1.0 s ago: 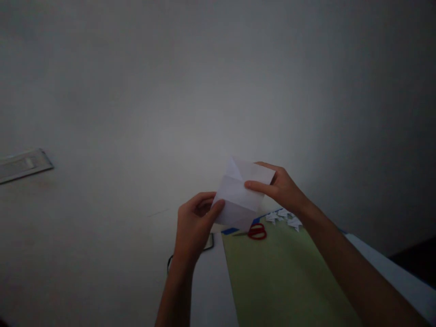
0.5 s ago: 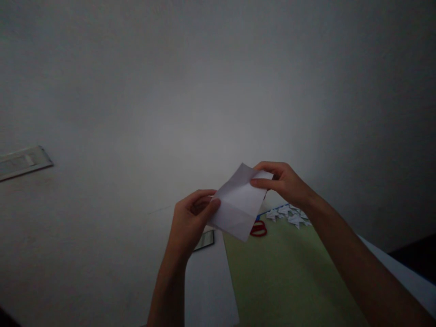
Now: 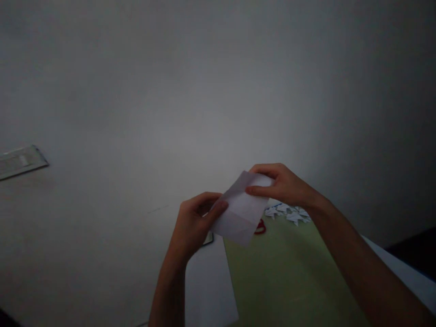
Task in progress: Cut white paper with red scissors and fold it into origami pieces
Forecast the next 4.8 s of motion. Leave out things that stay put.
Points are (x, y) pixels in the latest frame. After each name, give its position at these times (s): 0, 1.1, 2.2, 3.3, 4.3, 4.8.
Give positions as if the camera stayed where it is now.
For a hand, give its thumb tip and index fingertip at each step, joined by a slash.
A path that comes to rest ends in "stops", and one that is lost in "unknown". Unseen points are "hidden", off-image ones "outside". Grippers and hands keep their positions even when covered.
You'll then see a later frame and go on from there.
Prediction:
white folded paper: (240, 207) (242, 219) (236, 204) (241, 196) (230, 202) (231, 205)
left hand: (228, 203)/(228, 202) (240, 204)/(241, 184) (228, 189)/(219, 185) (226, 181)/(217, 169) (225, 186)/(215, 190) (229, 187)/(216, 190)
right hand: (246, 190)/(246, 186) (249, 181)/(243, 186) (242, 187)/(227, 169) (237, 182)/(235, 170) (234, 191)/(230, 183) (230, 192)/(233, 189)

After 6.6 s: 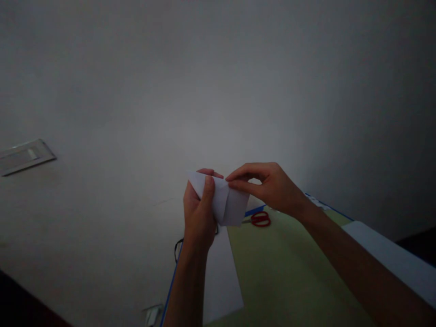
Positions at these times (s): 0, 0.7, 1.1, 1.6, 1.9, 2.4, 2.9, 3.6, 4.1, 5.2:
white folded paper: (223, 199) (223, 196) (220, 195) (223, 192) (224, 186) (224, 188) (223, 193) (222, 194) (226, 197) (224, 192)
left hand: (211, 175)/(212, 174) (211, 179)/(210, 172) (191, 174)/(203, 175) (195, 176)/(189, 171) (204, 188)/(200, 186) (202, 187)/(189, 182) (213, 191)/(211, 178) (191, 179)/(197, 179) (188, 184)/(191, 184) (192, 180)/(189, 181)
right hand: (230, 185)/(226, 184) (231, 186)/(223, 184) (233, 186)/(226, 186) (234, 184)/(226, 186) (239, 181)/(232, 185) (240, 183)/(229, 183) (239, 185)/(228, 188) (235, 185)/(229, 185) (240, 186)/(233, 187) (237, 181)/(232, 183)

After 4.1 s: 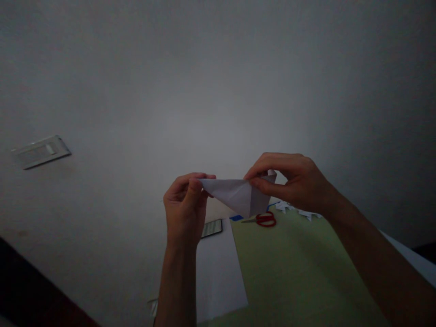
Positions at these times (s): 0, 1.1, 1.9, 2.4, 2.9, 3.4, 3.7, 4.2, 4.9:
white folded paper: (240, 194) (237, 188) (239, 178) (235, 174) (237, 175) (243, 186) (245, 192) (246, 192) (249, 197)
left hand: (199, 178)/(202, 178) (203, 174)/(200, 176) (184, 170)/(193, 171) (201, 174)/(203, 170) (211, 181)/(204, 175) (207, 181)/(200, 177) (217, 184)/(210, 180) (226, 187)/(225, 180) (224, 189)/(224, 181)
right hand: (254, 182)/(247, 184) (252, 177)/(246, 179) (256, 170)/(248, 173) (256, 172)/(245, 171) (258, 171)/(247, 172) (256, 175)/(248, 174) (257, 178)/(246, 178) (256, 180)/(243, 180) (251, 186)/(244, 181)

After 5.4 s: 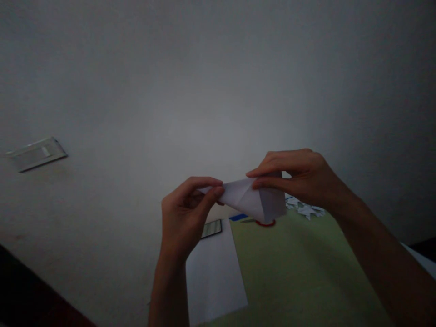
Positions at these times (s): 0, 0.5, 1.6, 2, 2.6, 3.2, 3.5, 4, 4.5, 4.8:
white folded paper: (250, 198) (252, 200) (249, 187) (249, 187) (246, 194) (246, 200) (246, 199) (243, 198) stops
left hand: (223, 190)/(220, 185) (224, 193)/(219, 190) (210, 176)/(208, 176) (209, 177)/(206, 176) (203, 168)/(202, 174) (198, 172)/(215, 195) (214, 171)/(223, 189) (216, 175)/(222, 193) (209, 181)/(218, 188) (204, 181)/(215, 190)
right hand: (252, 186)/(245, 180) (253, 186)/(249, 180) (253, 177)/(254, 180) (254, 176)/(256, 177) (248, 180)/(249, 180) (239, 177)/(241, 179) (240, 174)/(241, 174) (242, 175)/(243, 180) stops

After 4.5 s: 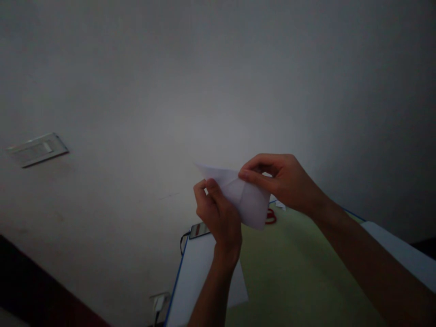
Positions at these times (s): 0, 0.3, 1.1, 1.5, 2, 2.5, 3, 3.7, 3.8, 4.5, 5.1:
white folded paper: (238, 194) (237, 194) (236, 199) (238, 206) (232, 200) (235, 202) (244, 171) (243, 174) (243, 175) (239, 192) (232, 204)
left hand: (209, 179)/(217, 186) (205, 180)/(214, 187) (205, 169)/(213, 186) (203, 169)/(200, 179) (201, 169)/(210, 187) (202, 167)/(209, 184) (230, 180)/(228, 178) (229, 182)/(225, 195) (227, 181)/(224, 197) (217, 173)/(221, 182) (203, 173)/(208, 183)
right hand: (239, 174)/(240, 178) (237, 177)/(239, 179) (239, 178)/(241, 182) (237, 185)/(237, 189) (239, 183)/(229, 177) (240, 184)/(234, 183) (253, 158)/(254, 155) (252, 162)/(252, 159) (252, 162)/(251, 159) (246, 176)/(244, 174) (238, 192)/(234, 192)

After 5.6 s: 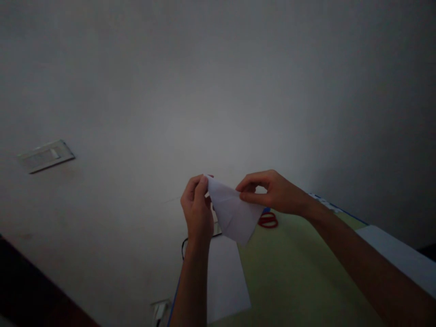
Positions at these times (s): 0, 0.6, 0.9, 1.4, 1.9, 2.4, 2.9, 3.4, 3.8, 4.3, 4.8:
white folded paper: (234, 210) (236, 213) (237, 213) (239, 216) (241, 221) (241, 215) (243, 210) (254, 205) (260, 195) (236, 203) (244, 209)
left hand: (206, 177)/(211, 181) (207, 178)/(211, 182) (210, 177)/(212, 182) (216, 175)/(217, 180) (215, 180)/(217, 182) (202, 174)/(209, 176) (240, 186)/(241, 193) (245, 192)/(244, 202) (242, 195)/(240, 206) (218, 187)/(217, 196) (239, 196)/(239, 198)
right hand: (241, 197)/(237, 197) (240, 200)/(236, 199) (241, 201)/(238, 199) (229, 192)/(229, 197) (231, 201)/(233, 204) (233, 192)/(235, 198) (236, 183)/(238, 186) (251, 163)/(249, 171) (265, 153)/(263, 161) (259, 193)/(257, 193) (241, 197)/(241, 201)

